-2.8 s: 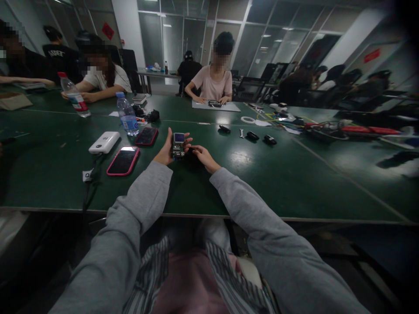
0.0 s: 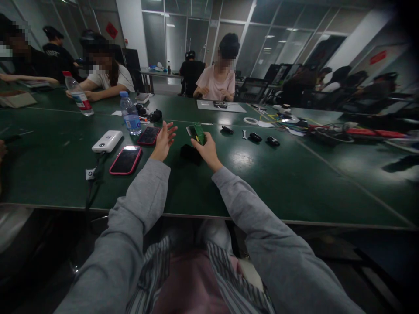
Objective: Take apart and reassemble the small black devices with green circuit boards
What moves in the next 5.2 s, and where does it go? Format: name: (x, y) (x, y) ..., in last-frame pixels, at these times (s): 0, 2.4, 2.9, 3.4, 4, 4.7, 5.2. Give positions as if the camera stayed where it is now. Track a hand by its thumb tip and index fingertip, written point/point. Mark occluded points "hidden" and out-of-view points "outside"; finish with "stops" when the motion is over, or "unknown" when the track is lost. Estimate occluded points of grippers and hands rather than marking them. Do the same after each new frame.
green circuit board with small screen: (196, 134) hidden hidden (189, 148) (192, 149) stops
left hand: (165, 121)/(173, 122) (175, 129)/(182, 133) (180, 131)/(184, 135) (192, 142)/(189, 136) stops

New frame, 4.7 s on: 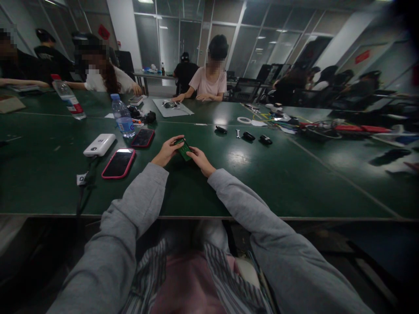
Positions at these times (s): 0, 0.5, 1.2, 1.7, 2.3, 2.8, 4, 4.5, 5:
green circuit board with small screen: (185, 151) (185, 151) (187, 148) (187, 148) (187, 149) (187, 149) (187, 149) (195, 144) hidden
black plastic device case: (184, 150) (184, 150) (187, 147) (186, 147) (187, 147) (187, 147) (187, 147) (194, 143) (183, 148)
left hand: (184, 144)/(184, 136) (184, 144)/(184, 137) (186, 147)/(183, 138) (183, 144)/(183, 138) (183, 144)/(183, 138) (183, 145)/(183, 139) (183, 144)/(183, 138) (191, 144)/(190, 143) (174, 137)/(186, 142)
right hand: (186, 152)/(185, 146) (186, 152)/(185, 147) (190, 149)/(190, 145) (189, 150)/(189, 145) (189, 150)/(189, 145) (189, 150)/(189, 145) (188, 152)/(189, 146) (193, 149)/(200, 143) (179, 158)/(186, 143)

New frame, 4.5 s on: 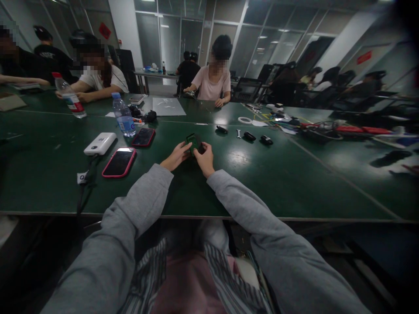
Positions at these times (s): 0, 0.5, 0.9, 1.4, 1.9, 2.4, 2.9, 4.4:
green circuit board with small screen: (196, 144) hidden hidden hidden (171, 145) (162, 141) (160, 140) (194, 130)
black plastic device case: (195, 143) (184, 148) (180, 148) (179, 148) (191, 140) (182, 149) (183, 151) (187, 154)
left hand: (192, 143)/(191, 142) (175, 137)/(187, 142) (168, 137)/(186, 141) (170, 136)/(187, 140) (158, 135)/(174, 135) (151, 131)/(165, 130) (148, 130)/(163, 128) (169, 119)/(179, 122)
right hand: (194, 149)/(201, 142) (180, 157)/(187, 142) (178, 156)/(185, 142) (177, 157)/(181, 143) (192, 140)/(193, 137) (188, 146)/(189, 147) (190, 147)/(189, 150) (187, 131)/(193, 126)

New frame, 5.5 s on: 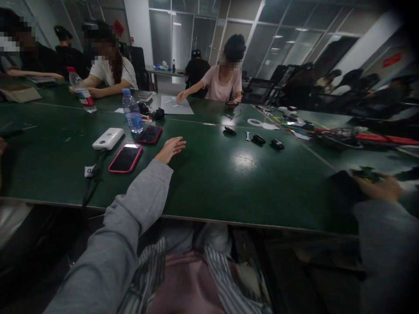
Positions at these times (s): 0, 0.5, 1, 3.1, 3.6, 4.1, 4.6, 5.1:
green circuit board with small screen: hidden hidden hidden (192, 140) (188, 141) (184, 143) (179, 145) (177, 143)
black plastic device case: hidden hidden (298, 148) (196, 141) (182, 144) (184, 146) (197, 135) (203, 141)

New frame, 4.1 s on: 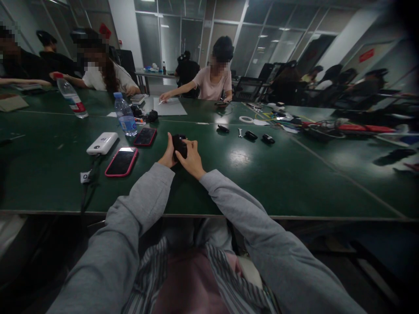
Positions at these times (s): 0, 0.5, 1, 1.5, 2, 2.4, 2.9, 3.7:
green circuit board with small screen: (179, 143) (175, 145) (172, 143) (171, 143) (171, 142) (169, 140) (173, 133) (195, 135)
black plastic device case: (179, 146) (191, 134) (197, 140) (190, 148) (192, 152) (204, 154) stops
left hand: (168, 134)/(187, 139) (160, 134)/(179, 135) (158, 132)/(176, 133) (157, 131)/(176, 132) (157, 130)/(176, 130) (153, 129)/(171, 128) (153, 126)/(173, 123) (167, 126)/(175, 125)
right hand: (177, 152)/(182, 141) (194, 136)/(196, 130) (195, 139)/(198, 138) (194, 147)/(193, 146) (198, 148)/(196, 146) (183, 148)/(177, 143) (173, 145)/(173, 130) (191, 140)/(198, 132)

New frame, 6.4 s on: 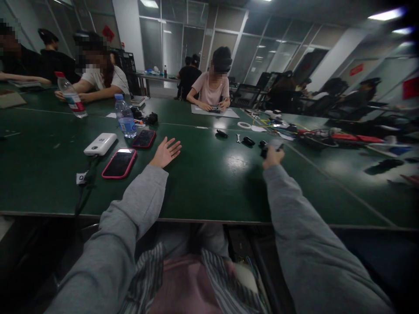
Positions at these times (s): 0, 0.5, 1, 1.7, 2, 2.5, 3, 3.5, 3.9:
left hand: (168, 137)/(175, 138) (184, 145)/(180, 143) stops

